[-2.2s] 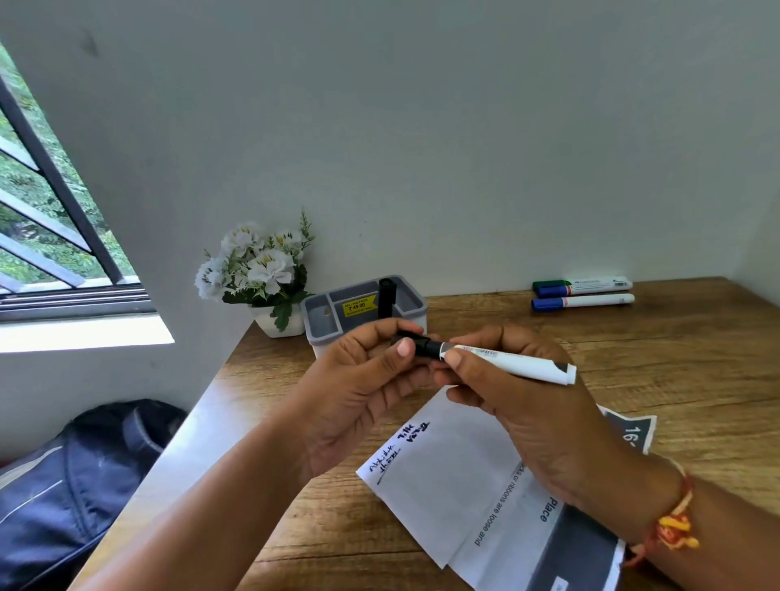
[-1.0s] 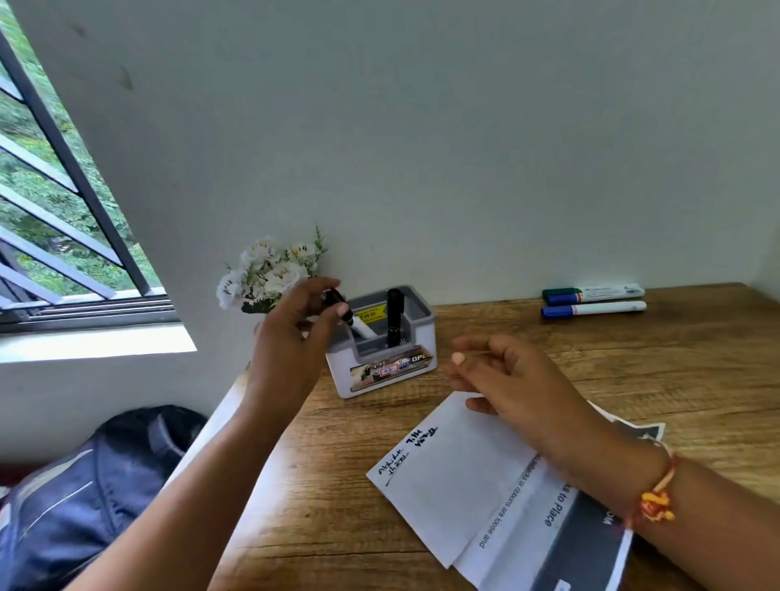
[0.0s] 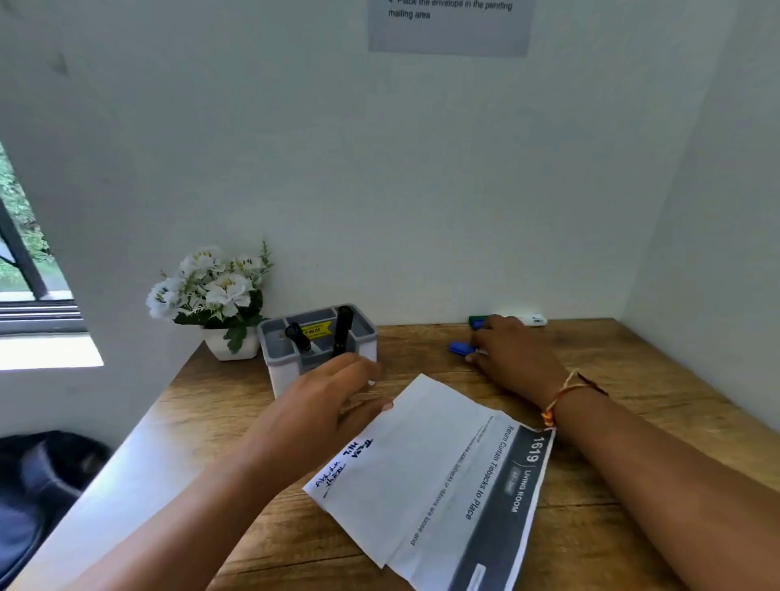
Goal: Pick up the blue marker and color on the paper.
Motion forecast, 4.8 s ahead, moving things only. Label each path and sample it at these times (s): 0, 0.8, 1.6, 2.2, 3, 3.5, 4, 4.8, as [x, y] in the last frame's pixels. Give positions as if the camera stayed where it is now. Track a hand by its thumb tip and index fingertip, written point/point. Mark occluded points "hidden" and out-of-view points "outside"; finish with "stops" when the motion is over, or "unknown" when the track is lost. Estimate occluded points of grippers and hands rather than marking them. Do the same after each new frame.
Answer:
blue marker: [485, 351] [411, 381] [427, 407] [404, 417] stops
blue marker cap: [461, 349] [378, 375] [324, 419] [321, 423] stops
left hand: [392, 401]/[387, 373] [372, 373]/[371, 380] [365, 463]/[372, 414] [361, 477]/[373, 411] [362, 472]/[372, 415] [361, 475]/[380, 418] [360, 471]/[378, 415] [360, 470]/[378, 411]
right hand: [469, 353]/[475, 348] [394, 371]/[379, 381] [384, 409]/[373, 410] [370, 434]/[364, 432] [371, 434]/[370, 434] [374, 439]/[372, 434] [374, 435]/[372, 433] [378, 432]/[374, 431]

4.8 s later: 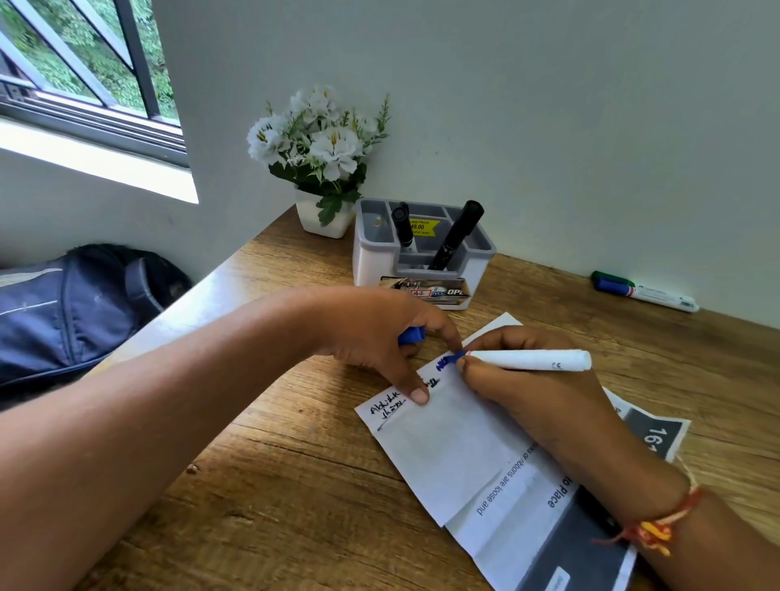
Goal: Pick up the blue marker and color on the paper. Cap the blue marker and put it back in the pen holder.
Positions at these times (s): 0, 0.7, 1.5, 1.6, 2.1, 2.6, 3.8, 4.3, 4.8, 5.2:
blue marker: [518, 359] [526, 353] [529, 354] [530, 355] [522, 369] [527, 369] [530, 365] [585, 335] [599, 329] [584, 331]
blue marker cap: [411, 335] [411, 336] [411, 336] [411, 335] [411, 334] [411, 336] [411, 335] [408, 313] [447, 268] [459, 276]
left hand: [433, 397]/[468, 341] [432, 399]/[466, 345] [431, 398]/[467, 340] [433, 397]/[467, 339] [433, 397]/[467, 339] [433, 394]/[467, 339] [432, 399]/[468, 342] [438, 375]/[451, 313] [453, 250]/[485, 276] [459, 261]/[507, 295]
right hand: [465, 364]/[461, 362] [472, 363]/[475, 374] [472, 360]/[470, 361] [477, 362]/[475, 365] [460, 375]/[459, 377] [463, 372]/[465, 374] [471, 368]/[468, 370] [512, 319]/[517, 293] [559, 304]/[535, 283] [542, 305]/[521, 287]

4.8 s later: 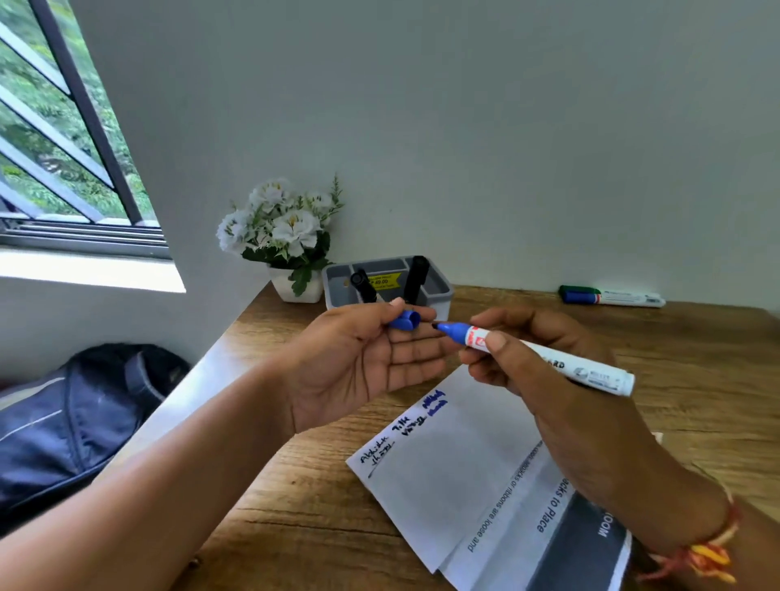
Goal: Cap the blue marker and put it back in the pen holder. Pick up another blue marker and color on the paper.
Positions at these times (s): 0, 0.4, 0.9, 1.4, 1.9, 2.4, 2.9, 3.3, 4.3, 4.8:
blue marker: [535, 357] [526, 360] [504, 359] [495, 345] [499, 249] [446, 278] stops
blue marker: [613, 300] [613, 300] [613, 300] [613, 300] [613, 300] [613, 300] [613, 300] [617, 309] [490, 373] [507, 377]
blue marker cap: [405, 320] [416, 326] [433, 338] [427, 330] [453, 274] hidden hidden hidden hidden hidden
blue marker cap: [580, 297] [580, 297] [580, 297] [580, 297] [580, 297] [580, 297] [575, 301] [571, 304] [451, 366] [476, 367]
left hand: [406, 304]/[441, 321] [414, 313]/[462, 335] [426, 313]/[455, 335] [410, 309]/[455, 327] [417, 328]/[426, 323] [431, 343]/[430, 328] [435, 353]/[438, 335] [436, 354]/[438, 335] [450, 346]/[453, 353] [451, 367]/[446, 350]
right hand: [496, 342]/[476, 325] [482, 345]/[466, 329] [468, 354]/[465, 343] [476, 348]/[465, 324] [501, 244]/[518, 225] [451, 259]/[463, 240] [562, 315]/[570, 293] [576, 317]/[584, 303] [449, 367]/[444, 378] [441, 372]/[434, 367]

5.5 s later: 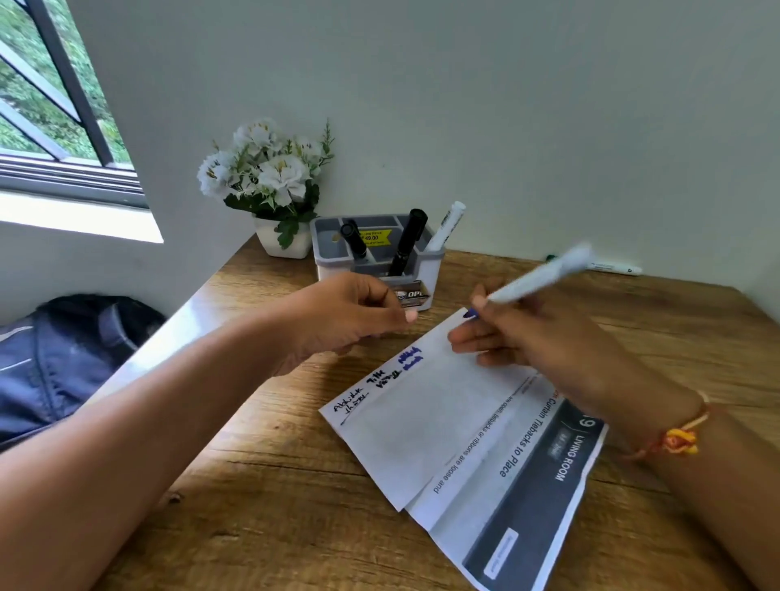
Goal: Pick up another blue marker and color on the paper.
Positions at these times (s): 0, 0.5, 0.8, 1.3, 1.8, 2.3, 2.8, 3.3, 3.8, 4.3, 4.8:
blue marker: hidden [450, 346] [424, 318] [419, 330] [397, 331] [388, 327] [381, 325] [370, 318] [365, 316] [356, 306] [388, 336]
blue marker cap: [413, 336] [381, 344] [363, 348] [360, 348] hidden hidden hidden hidden hidden hidden hidden
left hand: [421, 320]/[401, 333] [401, 401]/[429, 340] [400, 399]/[427, 340] [396, 404]/[430, 336] [396, 403]/[429, 337] [396, 403]/[429, 337] [396, 402]/[429, 336] [396, 402]/[429, 336] [395, 403]/[427, 333] stops
right hand: [475, 302]/[468, 312] [442, 344]/[432, 342] [437, 332]/[428, 330] [433, 362]/[430, 352] [429, 362]/[431, 358] [430, 359]/[432, 356] [433, 358]/[435, 354] [436, 353]/[439, 347] [439, 350]/[441, 346] [445, 345]/[451, 344] [430, 365]/[435, 367]

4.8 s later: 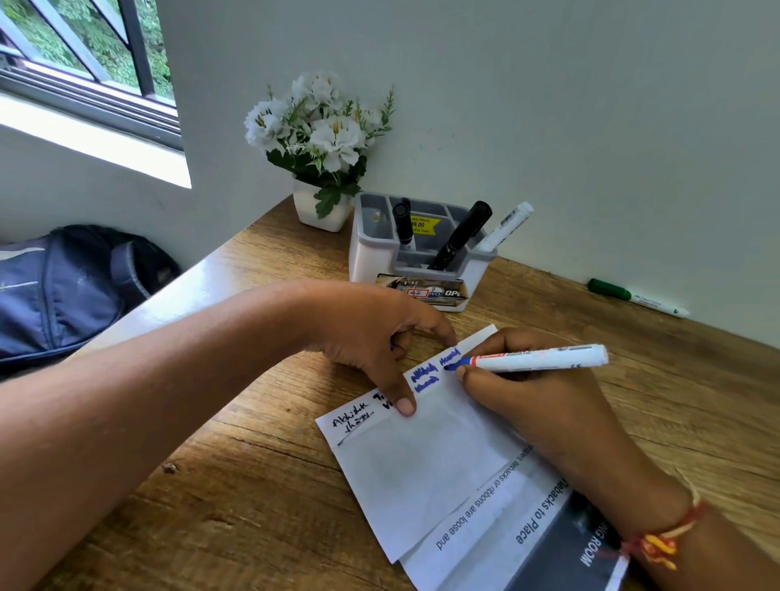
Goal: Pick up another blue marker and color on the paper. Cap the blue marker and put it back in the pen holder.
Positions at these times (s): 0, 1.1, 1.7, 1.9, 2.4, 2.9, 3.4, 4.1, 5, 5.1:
blue marker: [529, 361] [537, 356] [540, 356] [538, 358] [563, 345] [598, 327] [602, 328] [553, 336] [556, 330] [559, 316]
blue marker cap: hidden hidden hidden hidden hidden [441, 286] [466, 313] [481, 320] [487, 314] [489, 305]
left hand: [418, 408]/[462, 335] [419, 407]/[463, 338] [418, 406]/[463, 337] [419, 406]/[463, 339] [418, 409]/[460, 334] [437, 303]/[460, 286] [454, 347]/[455, 311] [454, 341]/[474, 313] [464, 325]/[483, 312] [465, 318]/[479, 302]
right hand: [461, 374]/[469, 378] [472, 371]/[476, 372] [476, 372]/[480, 371] [475, 372]/[479, 369] [491, 351]/[496, 357] [546, 299]/[517, 300] [551, 301]/[542, 307] [508, 322]/[511, 318] [529, 329]/[517, 315] [536, 318]/[521, 302]

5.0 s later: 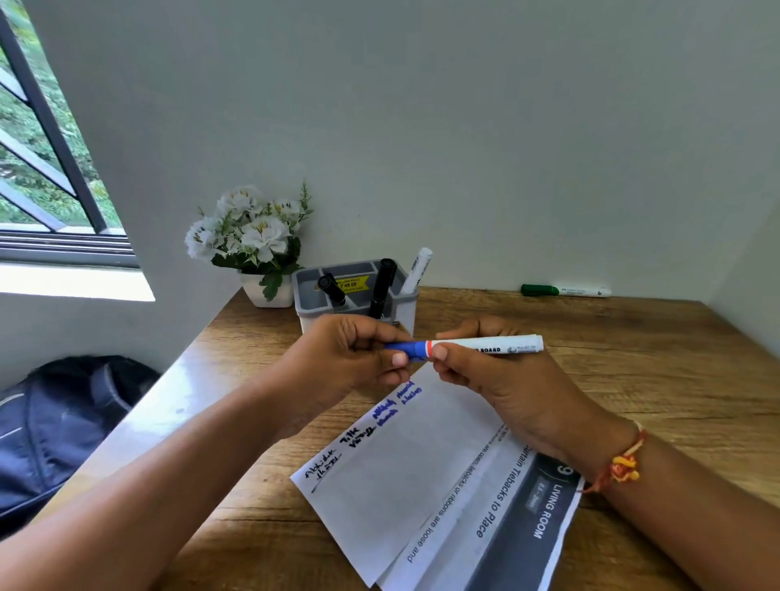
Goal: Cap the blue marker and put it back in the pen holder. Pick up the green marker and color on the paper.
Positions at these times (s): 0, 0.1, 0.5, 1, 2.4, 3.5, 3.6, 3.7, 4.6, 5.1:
blue marker: [464, 347] [464, 335] [512, 229] [428, 192] [397, 258] [385, 261] stops
green marker: [565, 291] [565, 291] [565, 291] [565, 291] [565, 291] [504, 309] [484, 312] [468, 330] [510, 340] [496, 303]
blue marker cap: [406, 350] [406, 342] [450, 250] [391, 172] [396, 243] [383, 241] stops
green marker cap: [540, 290] [540, 290] [540, 290] hidden hidden [477, 304] [454, 305] [433, 322] [392, 333] hidden
left hand: [400, 362]/[413, 347] [399, 356]/[409, 339] [410, 360]/[401, 325] [402, 346]/[398, 325] [405, 356]/[411, 343] [406, 358]/[412, 342] [405, 356]/[410, 334] [407, 350]/[408, 328] [382, 329]/[400, 333] [398, 360]/[396, 366]
right hand: [441, 353]/[435, 343] [445, 342]/[437, 331] [536, 213]/[555, 206] [440, 197]/[465, 195] [395, 245]/[386, 244] [480, 312]/[481, 300] [454, 314]/[450, 313] [432, 328]/[432, 342] [482, 300]/[471, 286] [463, 333]/[444, 320]

